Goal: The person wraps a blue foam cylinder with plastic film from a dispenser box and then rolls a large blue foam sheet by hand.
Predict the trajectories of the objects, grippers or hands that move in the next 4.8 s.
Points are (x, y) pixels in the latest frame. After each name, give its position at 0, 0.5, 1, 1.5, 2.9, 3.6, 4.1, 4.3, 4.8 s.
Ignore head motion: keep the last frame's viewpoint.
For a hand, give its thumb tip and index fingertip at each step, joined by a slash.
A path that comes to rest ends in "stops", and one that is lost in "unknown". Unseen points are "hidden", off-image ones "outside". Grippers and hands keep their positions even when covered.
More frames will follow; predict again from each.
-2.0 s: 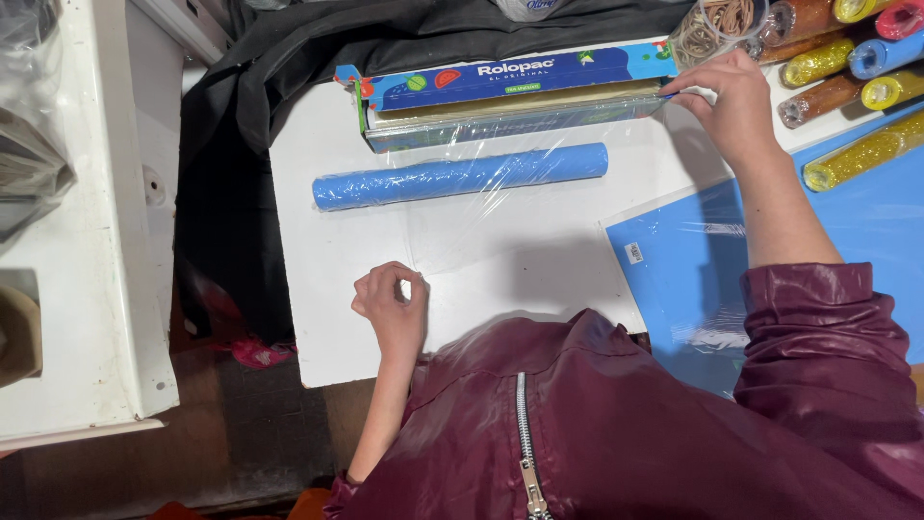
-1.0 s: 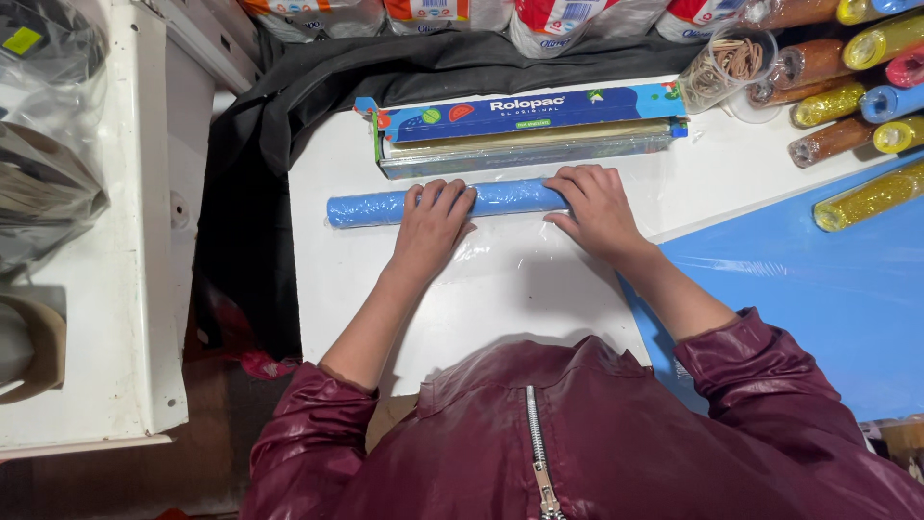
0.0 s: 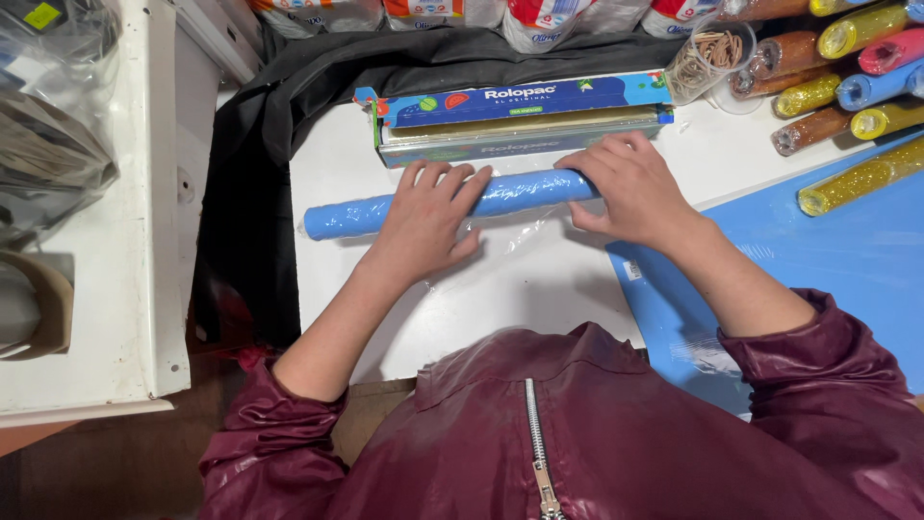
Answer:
blue foam cylinder: (476, 198) (487, 237) (506, 266) (495, 254) (503, 251) (502, 244) stops
piece of clear cling film: (520, 214) (531, 232) (526, 259) (518, 245) (531, 224) (537, 222) (527, 232) stops
left hand: (475, 231)/(487, 173) (509, 264)/(507, 216) (486, 271)/(488, 255) (486, 230)/(484, 227) (476, 255)/(465, 252) (522, 219)/(506, 220) (511, 241)/(503, 244) (498, 258)/(498, 261) (547, 249)/(562, 205)
right hand: (570, 204)/(561, 165) (548, 239)/(544, 190) (565, 273)/(582, 263) (529, 291)/(521, 259) (569, 228)/(569, 227) (556, 242)/(556, 221) (554, 240)/(547, 196) (553, 247)/(568, 226) (558, 237)/(566, 227)

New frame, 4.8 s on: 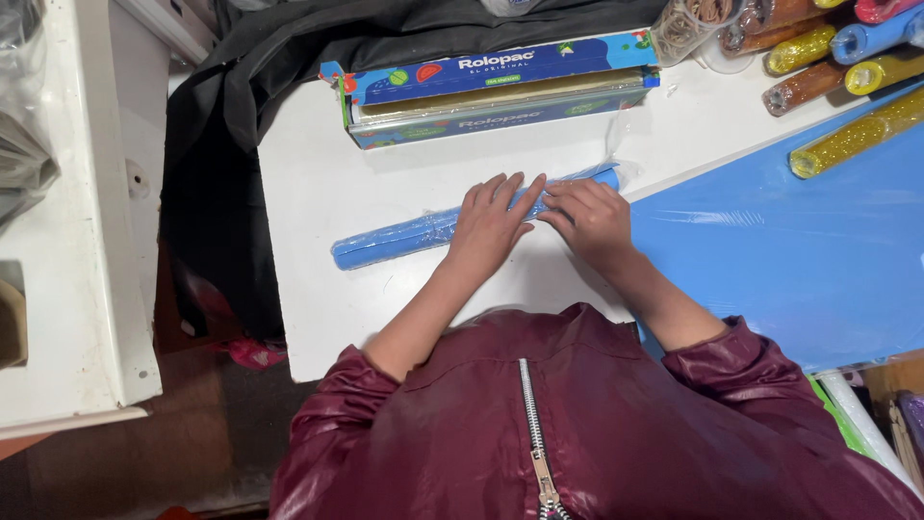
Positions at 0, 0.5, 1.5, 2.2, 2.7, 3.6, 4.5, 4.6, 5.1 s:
blue foam cylinder: (478, 220) (483, 218) (485, 213) (475, 215) (473, 212) (468, 204) (497, 207) (516, 196) (555, 214)
piece of clear cling film: (505, 211) (514, 210) (494, 211) (475, 215) (473, 212) (468, 204) (497, 207) (516, 196) (555, 214)
left hand: (529, 225)/(542, 178) (525, 218)/(548, 185) (599, 180)/(593, 181) (555, 195)/(588, 188) (556, 194)/(588, 187) (554, 181)/(586, 164) (563, 226)/(590, 131) (511, 216)/(530, 168) (521, 267)/(515, 237)
right hand: (539, 212)/(547, 201) (627, 191)/(596, 162) (608, 165)/(645, 141) (621, 182)/(623, 179) (623, 173)/(631, 164) (629, 168)/(618, 158) (638, 148)/(662, 125) (664, 133)/(651, 145) (658, 113)/(649, 123)

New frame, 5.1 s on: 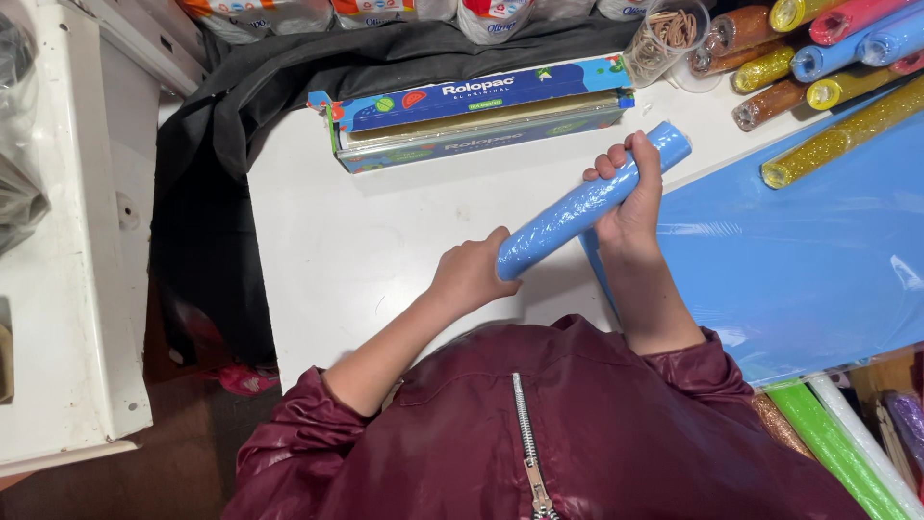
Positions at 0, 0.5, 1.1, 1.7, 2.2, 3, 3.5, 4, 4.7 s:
blue foam cylinder: (546, 234) (545, 223) (565, 235) (608, 239) (625, 248) (622, 244) (859, 164) outside outside
piece of clear cling film: (546, 234) (545, 223) (561, 233) (601, 232) (620, 238) (616, 234) (849, 163) hidden hidden
left hand: (515, 286)/(507, 258) (510, 279)/(508, 250) (539, 318)/(535, 263) (503, 334)/(507, 287) (465, 282)/(473, 273) (469, 280)/(462, 269) (464, 264)/(454, 240) (417, 255)/(412, 243) (432, 266)/(425, 249)
right hand: (639, 135)/(631, 145) (644, 118)/(635, 121) (621, 146)/(610, 149) (689, 161)/(668, 158) (760, 173)/(801, 166) (632, 247)/(653, 207) (728, 218)/(793, 212) outside (737, 280)/(758, 263)

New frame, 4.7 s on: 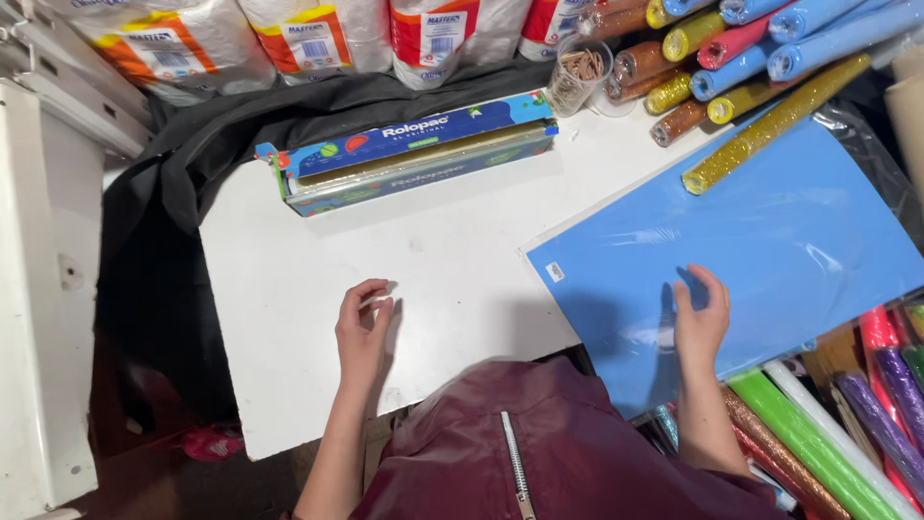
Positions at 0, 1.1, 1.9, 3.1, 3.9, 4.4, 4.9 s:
left hand: (386, 298)/(379, 282) (300, 210)/(281, 194) (294, 204)/(289, 197) (297, 207)/(289, 196) (281, 220)/(269, 199) (413, 283)/(413, 260) (571, 391)/(576, 353)
right hand: (674, 281)/(689, 264) (555, 143)/(551, 129) (539, 145)/(535, 133) (341, 199)/(337, 191) (516, 186)/(513, 176) (708, 361)/(714, 373) (693, 365)/(692, 383)

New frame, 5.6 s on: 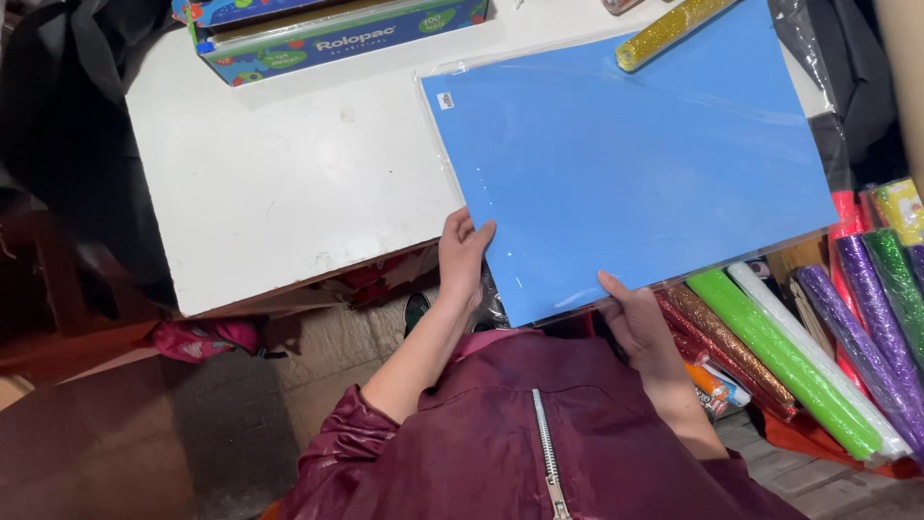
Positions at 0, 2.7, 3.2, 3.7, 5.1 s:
large blue foam sheet: (635, 162) (399, 170) stops
clear plastic sleeve: (645, 162) hidden hidden hidden (476, 236)
left hand: (491, 223)/(475, 209) (292, 207)/(262, 183) (546, 91)/(515, 6) (444, 100)/(453, 110) (262, 175)/(226, 190)

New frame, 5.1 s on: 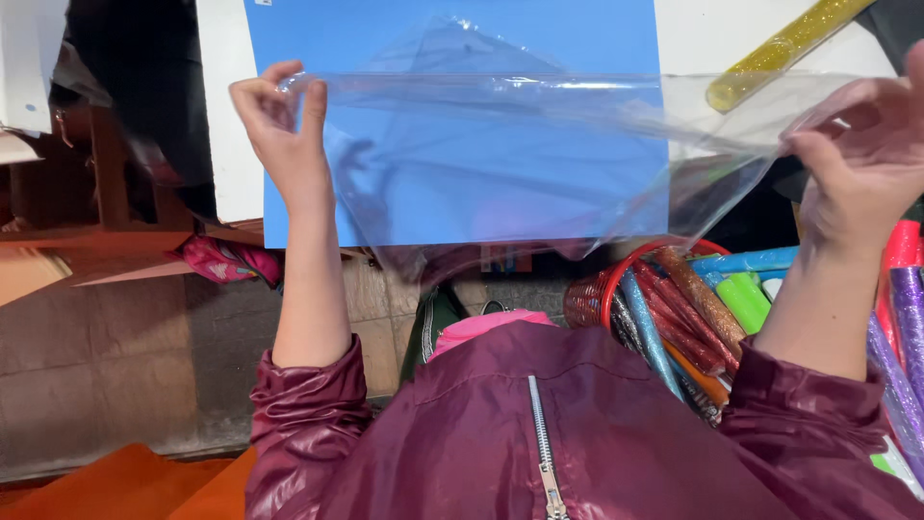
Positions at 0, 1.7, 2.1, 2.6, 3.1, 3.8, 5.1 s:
large blue foam sheet: (459, 108) (470, 99) (508, 110) (621, 145) (662, 69) (458, 29) (446, 27)
clear plastic sleeve: (541, 152) (765, 331) (693, 314) stops
left hand: (322, 79)/(284, 89) (453, 213)/(465, 194) (451, 211)/(471, 204) (437, 232)/(437, 240) (441, 110)/(435, 132) (481, 188)/(493, 148) (396, 149)/(387, 148)
right hand: (786, 118)/(875, 63) (866, 385)/outside (811, 227)/(760, 208) (790, 196)/(806, 179) unknown

